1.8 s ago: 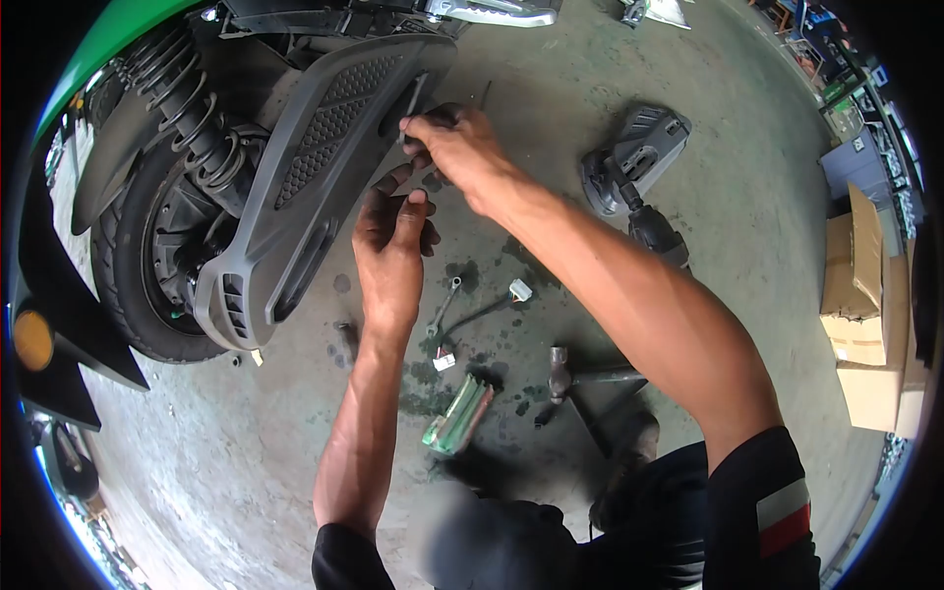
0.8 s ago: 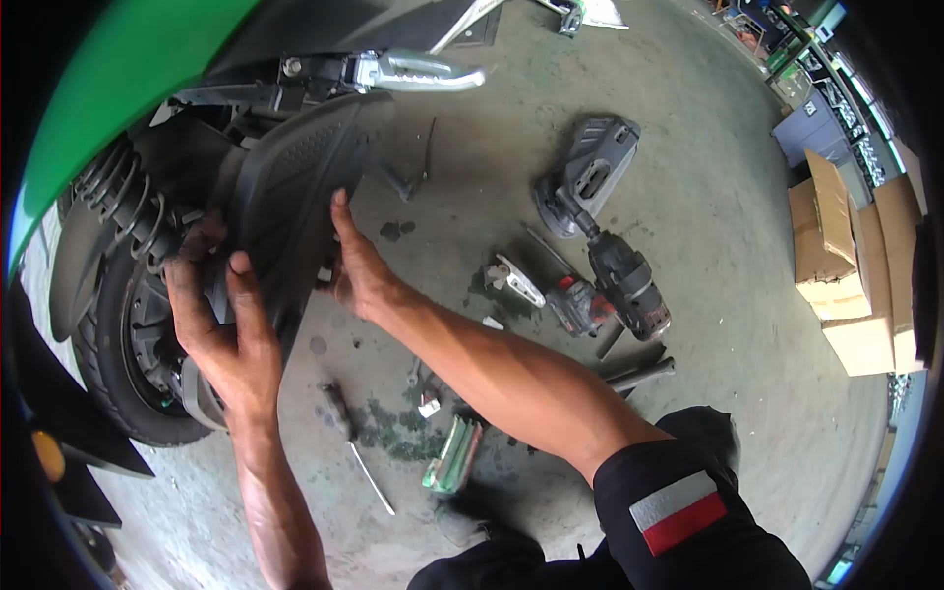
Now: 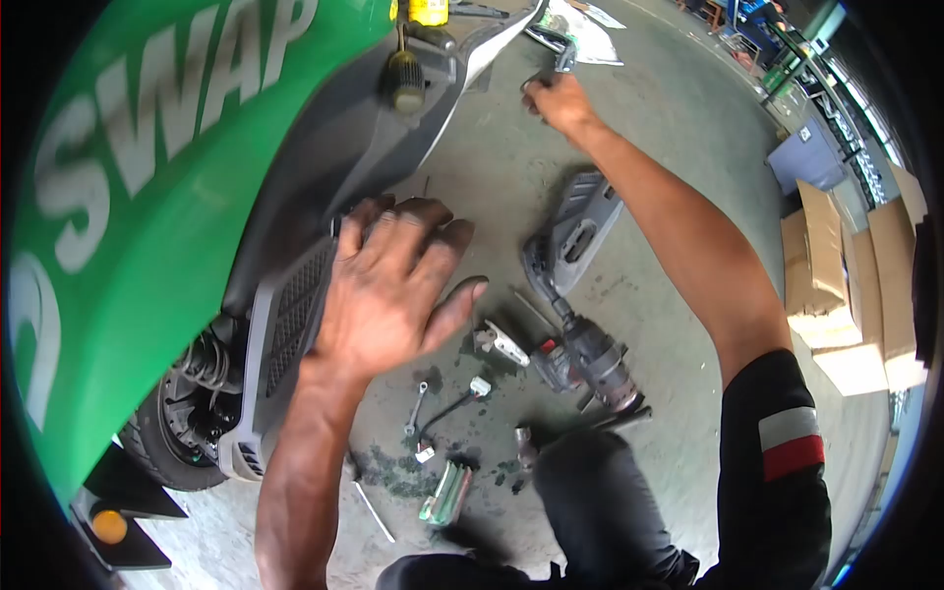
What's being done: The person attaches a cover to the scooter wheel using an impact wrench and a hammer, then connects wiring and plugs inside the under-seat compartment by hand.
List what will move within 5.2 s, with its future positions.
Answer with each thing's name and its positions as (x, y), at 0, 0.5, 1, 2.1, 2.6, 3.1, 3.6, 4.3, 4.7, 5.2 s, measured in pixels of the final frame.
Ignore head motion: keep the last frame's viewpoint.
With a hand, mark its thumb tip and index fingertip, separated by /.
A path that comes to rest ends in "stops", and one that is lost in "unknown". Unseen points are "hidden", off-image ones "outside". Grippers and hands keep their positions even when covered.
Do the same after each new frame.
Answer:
chrome emblem plate: hidden (541, 9) (541, 101) (309, 458) (294, 443) (294, 440) stops
left hand: (444, 279)/(440, 241) (453, 237)/(443, 227) (456, 231)/(440, 232) (288, 468)/(301, 460) (287, 459)/(296, 445) (283, 458)/(303, 439) stops
right hand: (524, 87)/(521, 97) (510, 29)/(500, 7) (539, 108)/(539, 115) (315, 423)/(327, 412) (298, 419)/(312, 410) (299, 412)/(315, 415) (296, 415)/(310, 412) (327, 323)/(301, 307) (342, 301)/(305, 291) (344, 326)/(309, 315)

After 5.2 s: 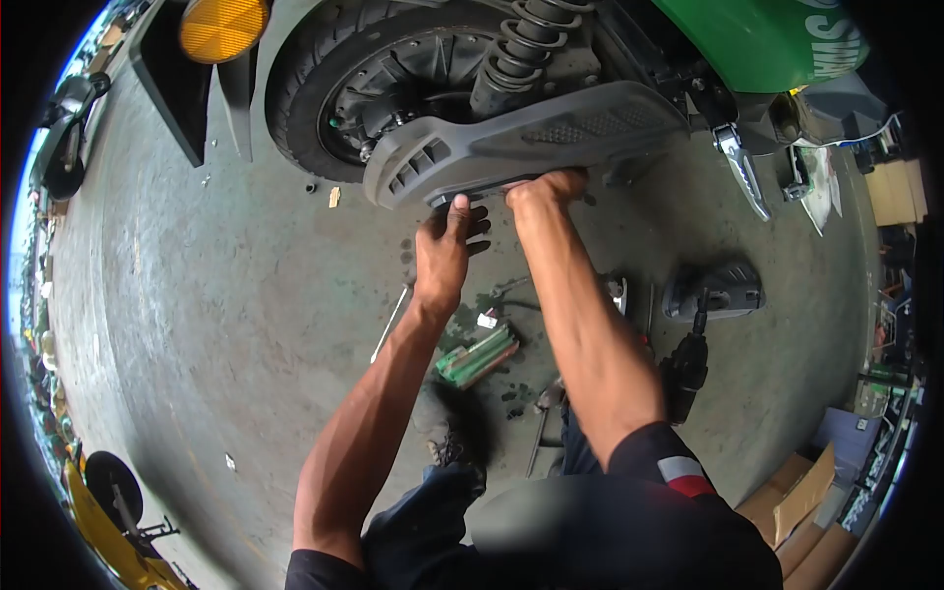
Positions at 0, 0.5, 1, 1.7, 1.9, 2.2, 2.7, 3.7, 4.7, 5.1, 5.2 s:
chrome emblem plate: (481, 192) (480, 193) (515, 198) stops
ball-peen hammer: (555, 395) (555, 395) (555, 395) (583, 418) (591, 412) (585, 297) (585, 295) (626, 353) (614, 437) stops
black-handled screwdriver: (403, 295) (403, 295) (403, 295) (403, 295) (403, 295) (403, 295) (403, 295) (403, 295) (495, 300) (545, 324) (536, 317)
short wiring harness with white plugs: (509, 302) (509, 302) (509, 302) (509, 302) (509, 302) (509, 302) (509, 302) (509, 302) (509, 302) (534, 308) (533, 310)
left hand: (465, 197)/(471, 202) (460, 193)/(462, 199) (543, 335)/(523, 322) (609, 300)/(606, 290) (566, 269)/(579, 242) (520, 194)/(519, 124) (518, 192)/(523, 122) (503, 197)/(523, 147) (493, 291)/(485, 283) (512, 307)/(507, 299) (507, 311)/(501, 302)
right hand: (592, 173)/(570, 138) (570, 184)/(544, 157) (609, 195)/(586, 200) (574, 414)/(579, 402) (575, 400)/(586, 387) (598, 277)/(588, 274) (596, 258)/(585, 262) (609, 333)/(615, 327) (608, 441)/(615, 426) (610, 436)/(619, 423) (606, 434)/(614, 421)

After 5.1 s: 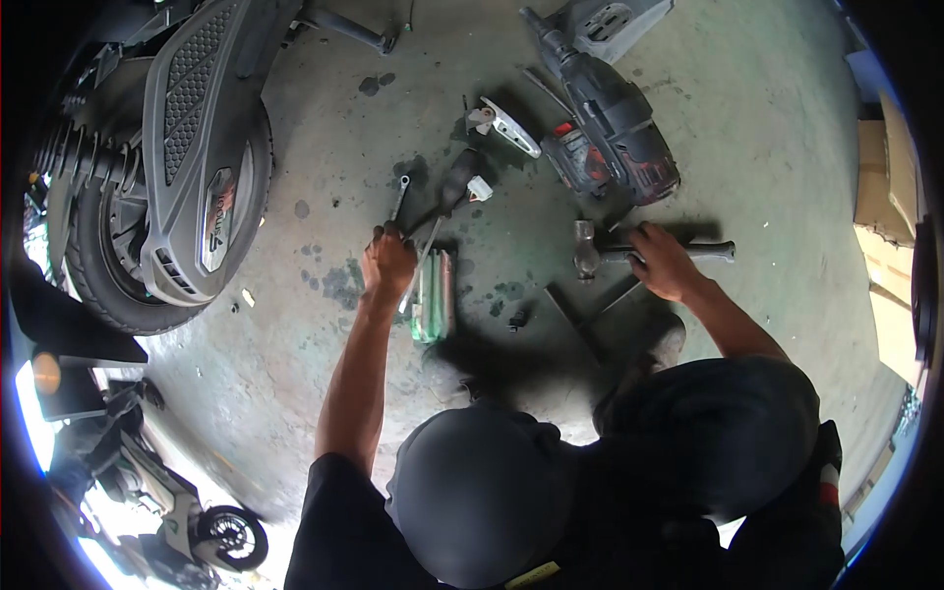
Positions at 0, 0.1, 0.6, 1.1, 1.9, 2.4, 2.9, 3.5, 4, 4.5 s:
ball-peen hammer: (646, 252) (646, 252) (666, 244) stops
short wiring harness with white plugs: (428, 215) (428, 218) (406, 172) (644, 327) (794, 500) (766, 562) (781, 557) hidden hidden hidden
small black part: (519, 317) (519, 317) (519, 317) (513, 320) (503, 325) outside hidden hidden hidden hidden
left hand: (405, 237)/(395, 234) (403, 244)/(394, 242) (379, 151)/(367, 145) (756, 402)/(762, 280) (527, 326)/(500, 319) outside unknown
right hand: (635, 260)/(632, 238) (627, 263)/(623, 240) (527, 260)/(508, 226) (764, 362)/(760, 227) (824, 511)/(799, 534) (821, 554)/(798, 567) unknown

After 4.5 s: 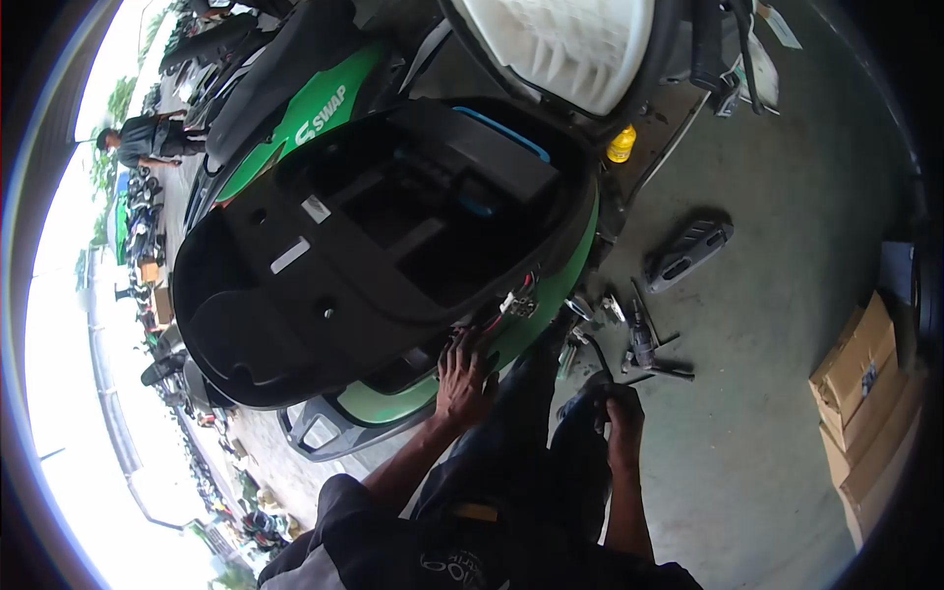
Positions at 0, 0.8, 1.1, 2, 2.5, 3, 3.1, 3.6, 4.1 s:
short wiring harness with white plugs: (605, 372) (507, 412) (391, 400) (345, 384) (353, 375) (347, 370) (355, 371) stops
left hand: (491, 371)/(487, 337) (489, 395)/(481, 368) (390, 407)/(397, 388) (339, 389)/(349, 387) (349, 380)/(358, 378) (344, 370)/(352, 369) (349, 372)/(358, 370) stops
right hand: (616, 401)/(611, 389) (517, 425)/(516, 414) (396, 413)/(397, 400) (371, 297)/(396, 315) (380, 307)/(400, 308) (410, 312)/(408, 300) (412, 311)/(412, 300) (401, 313)/(404, 306) (405, 308)/(410, 298)

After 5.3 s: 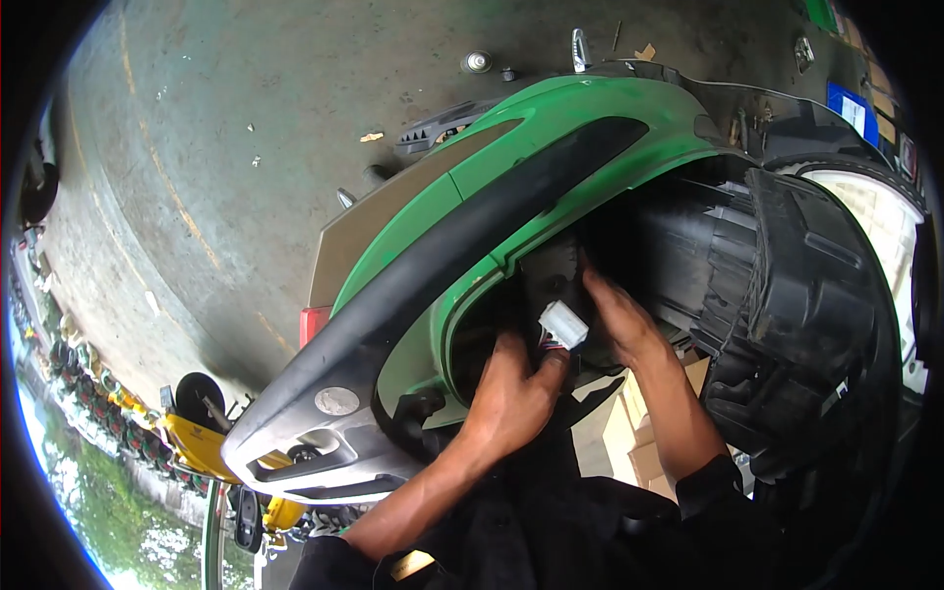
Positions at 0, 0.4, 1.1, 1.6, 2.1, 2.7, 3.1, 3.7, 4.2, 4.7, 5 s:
short wiring harness with white plugs: (558, 335) (553, 325) (564, 333) (528, 322) (550, 411) (565, 380) (563, 379) (564, 377) (568, 385) (569, 384) (565, 392)
left hand: (560, 349)/(534, 333) (560, 344)/(535, 341) (569, 359)/(544, 330) (537, 359)/(537, 325) (538, 435)/(532, 404) (549, 397)/(545, 363) (552, 399)/(541, 377) (552, 394)/(544, 367) (545, 414)/(504, 365) (529, 368)/(517, 323) (567, 382)/(576, 370)

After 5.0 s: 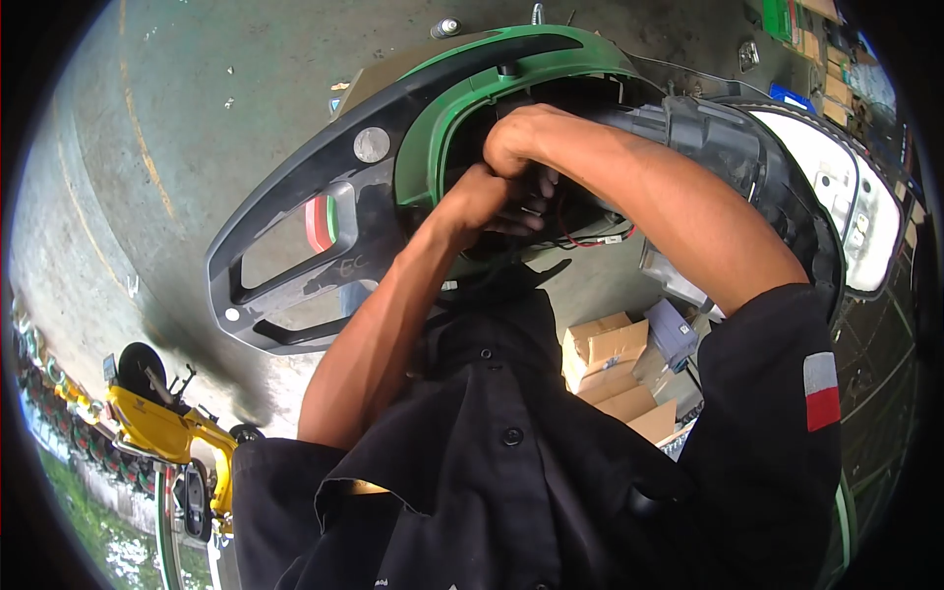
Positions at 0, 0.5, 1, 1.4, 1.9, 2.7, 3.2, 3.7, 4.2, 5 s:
short wiring harness with white plugs: (531, 209) (539, 211) (533, 212) hidden hidden hidden hidden (541, 211) (554, 221) (546, 223)
left hand: (534, 190)/(539, 188) (516, 191)/(529, 195) (523, 187)/(533, 190) (521, 183)/(535, 192) (517, 181)/(537, 194) (516, 184)/(534, 193) (525, 203)/(521, 184) (489, 162)/(483, 153) (534, 128)/(532, 162) (500, 174)/(504, 174)
right hand: (518, 180)/(532, 187) (505, 183)/(512, 197) (506, 177)/(507, 192) (506, 176)/(512, 190) (507, 178)/(515, 187) (507, 179)/(518, 191) (512, 180)/(508, 172) (543, 177)/(543, 168) (558, 221)/(566, 201) (555, 230)/(560, 217)

